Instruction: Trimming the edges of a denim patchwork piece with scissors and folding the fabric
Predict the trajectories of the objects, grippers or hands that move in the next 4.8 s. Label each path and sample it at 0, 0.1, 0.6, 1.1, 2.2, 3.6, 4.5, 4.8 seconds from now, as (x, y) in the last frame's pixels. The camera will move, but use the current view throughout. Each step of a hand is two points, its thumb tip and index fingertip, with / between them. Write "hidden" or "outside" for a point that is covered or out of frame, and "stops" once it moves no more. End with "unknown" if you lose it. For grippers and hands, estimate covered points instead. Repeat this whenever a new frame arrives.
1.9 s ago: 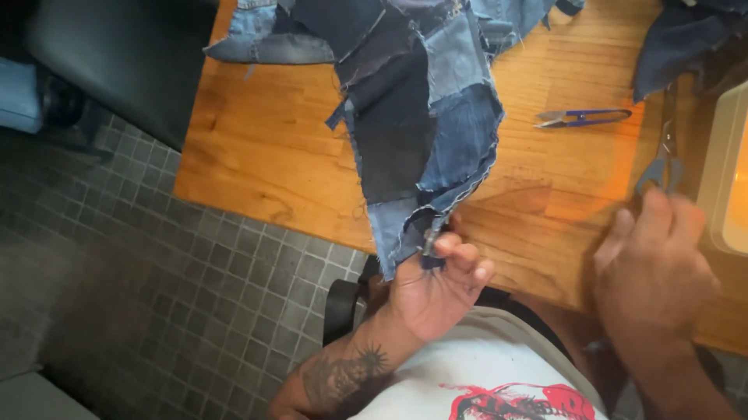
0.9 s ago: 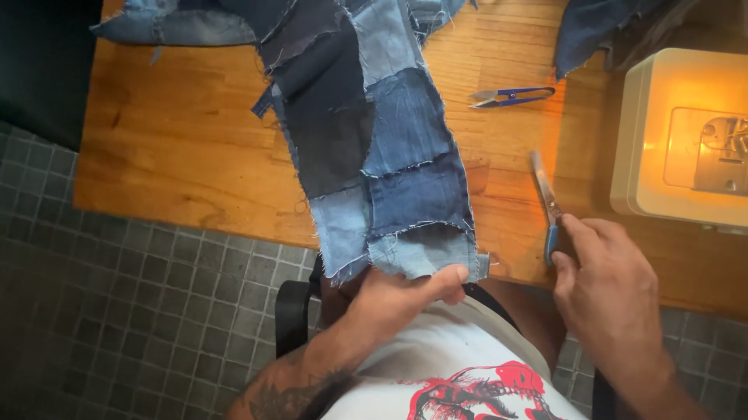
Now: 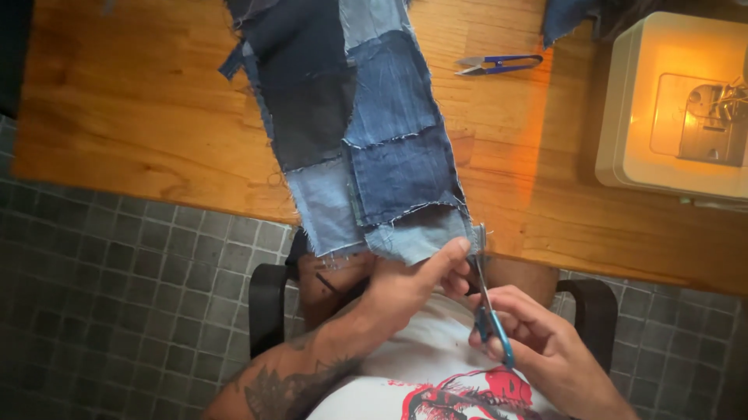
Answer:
denim patchwork piece: (353, 111) (355, 113) (350, 116) (351, 118) (353, 121) (361, 120) stops
blue-handled scissors: (486, 301) (484, 297) (473, 294) (474, 298) (474, 289) (473, 287) (467, 292) (468, 296)
left hand: (462, 242)/(463, 266) (464, 247)/(464, 268) (464, 249)/(465, 283) (463, 254)/(459, 284) (464, 256)/(446, 295) (463, 247)/(448, 290) (457, 224)/(459, 260) (453, 233)/(434, 224)
right hand: (488, 344)/(470, 307) (483, 338)/(467, 302) (476, 332)/(456, 301) (472, 340)/(458, 307) (471, 321)/(457, 292) (473, 320)/(457, 285) (465, 329)/(451, 292) (465, 334)/(458, 294)

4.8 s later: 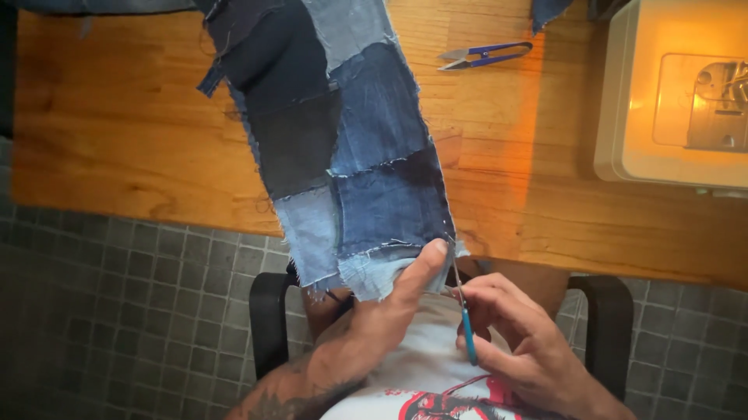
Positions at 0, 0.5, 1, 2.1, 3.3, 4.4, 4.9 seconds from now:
blue-handled scissors: (463, 303) (459, 298) (467, 290) (465, 292) (473, 287) (483, 288) (489, 281)
left hand: (436, 242)/(422, 230) (438, 242)/(423, 279) (443, 244)/(427, 298) (441, 245)/(427, 299) (438, 248)/(433, 294) (429, 253)/(439, 260) (431, 249)/(439, 269)
right hand: (460, 343)/(452, 302) (456, 337)/(439, 302) (467, 329)/(450, 293) (461, 327)/(449, 292) (484, 328)/(457, 286) (499, 344)/(470, 310) (484, 340)/(470, 288)

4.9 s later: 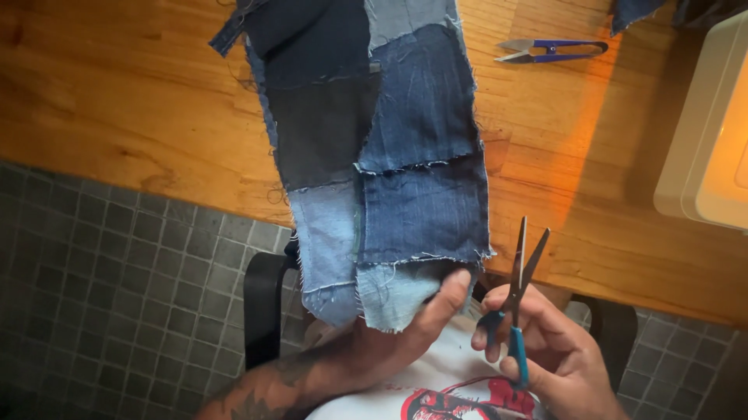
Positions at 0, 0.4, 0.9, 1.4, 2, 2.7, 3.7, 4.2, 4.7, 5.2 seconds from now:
denim patchwork piece: (373, 123) (371, 121) (371, 121) (375, 113) (376, 110) (376, 109) (377, 88) (379, 86) (383, 82) (332, 12)
blue-handled scissors: (513, 301) (515, 297) (563, 256) (548, 243) (539, 242) (545, 237) (510, 267) (541, 250) (558, 255) (448, 76)
small denim scrap: hidden hidden hidden hidden hidden hidden hidden (450, 268) (473, 253) (490, 285)
left hand: (465, 269)/(468, 289) (467, 263)/(462, 265) (472, 262)/(464, 292) (457, 258)/(460, 237) (466, 266)/(483, 266) (469, 269)/(482, 269) (416, 245)/(411, 194) (388, 235)/(408, 206) (393, 242)/(413, 217) (337, 247)/(317, 171)
right hand: (503, 364)/(490, 303) (497, 354)/(488, 296) (494, 276)/(492, 259) (496, 247)/(488, 254) (492, 247)/(487, 249) (481, 241)/(480, 246) (451, 272)/(427, 239) (489, 252)/(469, 232) (486, 251)/(477, 225) (419, 110)/(429, 86)

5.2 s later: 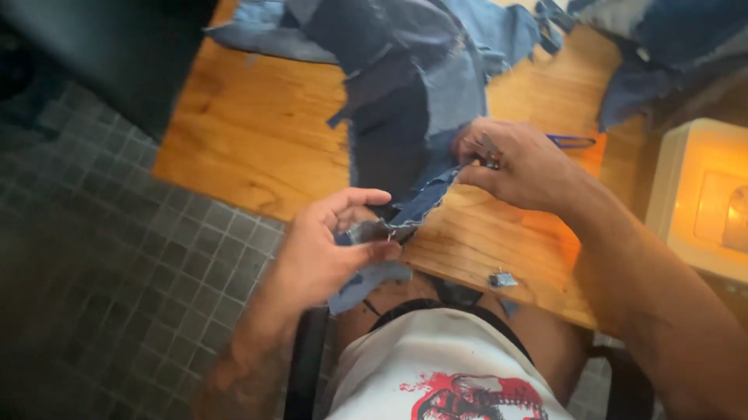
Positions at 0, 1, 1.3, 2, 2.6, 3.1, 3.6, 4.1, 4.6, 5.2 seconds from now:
denim patchwork piece: (415, 111) (425, 123) (485, 145) (472, 174) (418, 126) (441, 143) (443, 154) stops
blue-handled scissors: (482, 154) (575, 128) (577, 280) (600, 346) (542, 352) (514, 334) (515, 322) (516, 329) (515, 335) (525, 340)
left hand: (400, 251)/(391, 202) (411, 194)/(407, 185) (510, 270)/(513, 256) (539, 314)/(532, 323) (481, 227)/(476, 226) (497, 275)/(510, 266) (510, 288)/(516, 278) (508, 288)/(513, 283) (523, 272)/(509, 271) (527, 290)/(534, 306)
right hand: (460, 174)/(468, 159) (537, 181)/(540, 140) (635, 338)/(575, 293) (624, 394)/(577, 340) (537, 391)/(535, 351) (513, 377)/(503, 337) (520, 360)/(509, 318) (517, 363)/(507, 325) (517, 366)/(507, 334) (528, 369)/(510, 339)

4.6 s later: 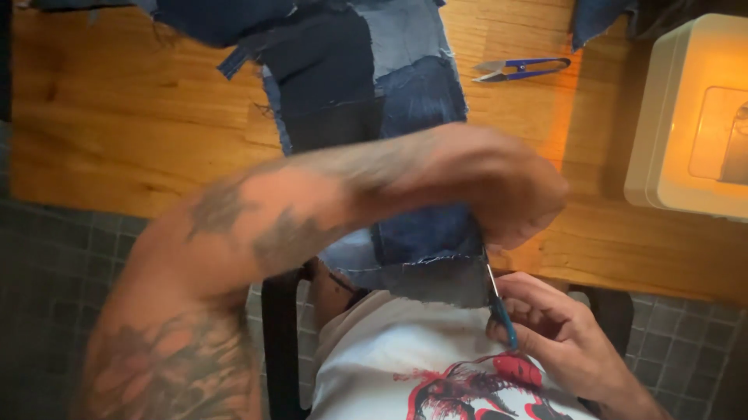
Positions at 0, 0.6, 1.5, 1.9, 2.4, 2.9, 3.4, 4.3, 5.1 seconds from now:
denim patchwork piece: (376, 105) (382, 105) (402, 111) (400, 110) (401, 110) (403, 111) (397, 108) (405, 104) (410, 104)
blue-handled scissors: (494, 297) (505, 300) (525, 284) (526, 284) (529, 277) (530, 275) (534, 270) (538, 261) (541, 253)
thin denim strip: hidden hidden hidden hidden (535, 250) (540, 248) (542, 240) (553, 234) (567, 234)
left hand: (495, 231)/(479, 233) (501, 250)/(511, 263) (518, 250)/(552, 246) (525, 258)/(570, 246) (531, 254)/(576, 242) (545, 261)/(607, 232) (552, 255)/(622, 215) (572, 250)/(620, 210) (582, 247)/(638, 218)
right hand: (500, 332)/(485, 296) (511, 334)/(490, 298) (535, 331)/(516, 286) (535, 335)/(521, 291) (538, 332)/(525, 288) (539, 326)/(528, 276) (541, 322)/(535, 270) (545, 312)/(542, 261) (545, 298)/(550, 246)

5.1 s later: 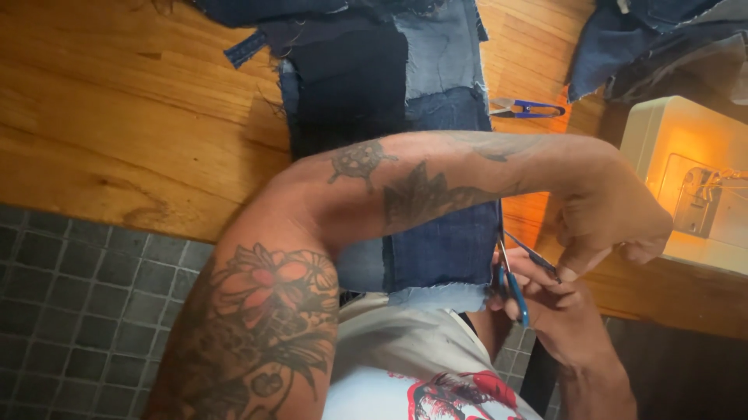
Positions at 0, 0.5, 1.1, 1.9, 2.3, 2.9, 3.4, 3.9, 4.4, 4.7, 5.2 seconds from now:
denim patchwork piece: (401, 113) (398, 111) (396, 107) (399, 108) (417, 167) (414, 172) stops
blue-handled scissors: (506, 268) (500, 259) (493, 251) (495, 258) (503, 276) (508, 274) stops
thin denim strip: (532, 253) (536, 250) (535, 241) (545, 239) stops
left hand: (549, 267)/(596, 245) (567, 269)/(621, 253) (572, 265)/(631, 239) (595, 257)/(648, 226) (507, 205)/(518, 194) (484, 206)/(515, 202) (477, 212)/(516, 209) (469, 208)/(517, 206) (476, 223)/(520, 217) stops
right hand: (508, 310)/(515, 263) (506, 302)/(506, 254) (494, 290)/(487, 253) (496, 298)/(483, 260) (507, 321)/(486, 285) (503, 313)/(492, 280) (505, 309)/(496, 272) (507, 316)/(497, 276) (499, 320)/(488, 285) (506, 313)/(489, 274) (506, 315)/(494, 276)

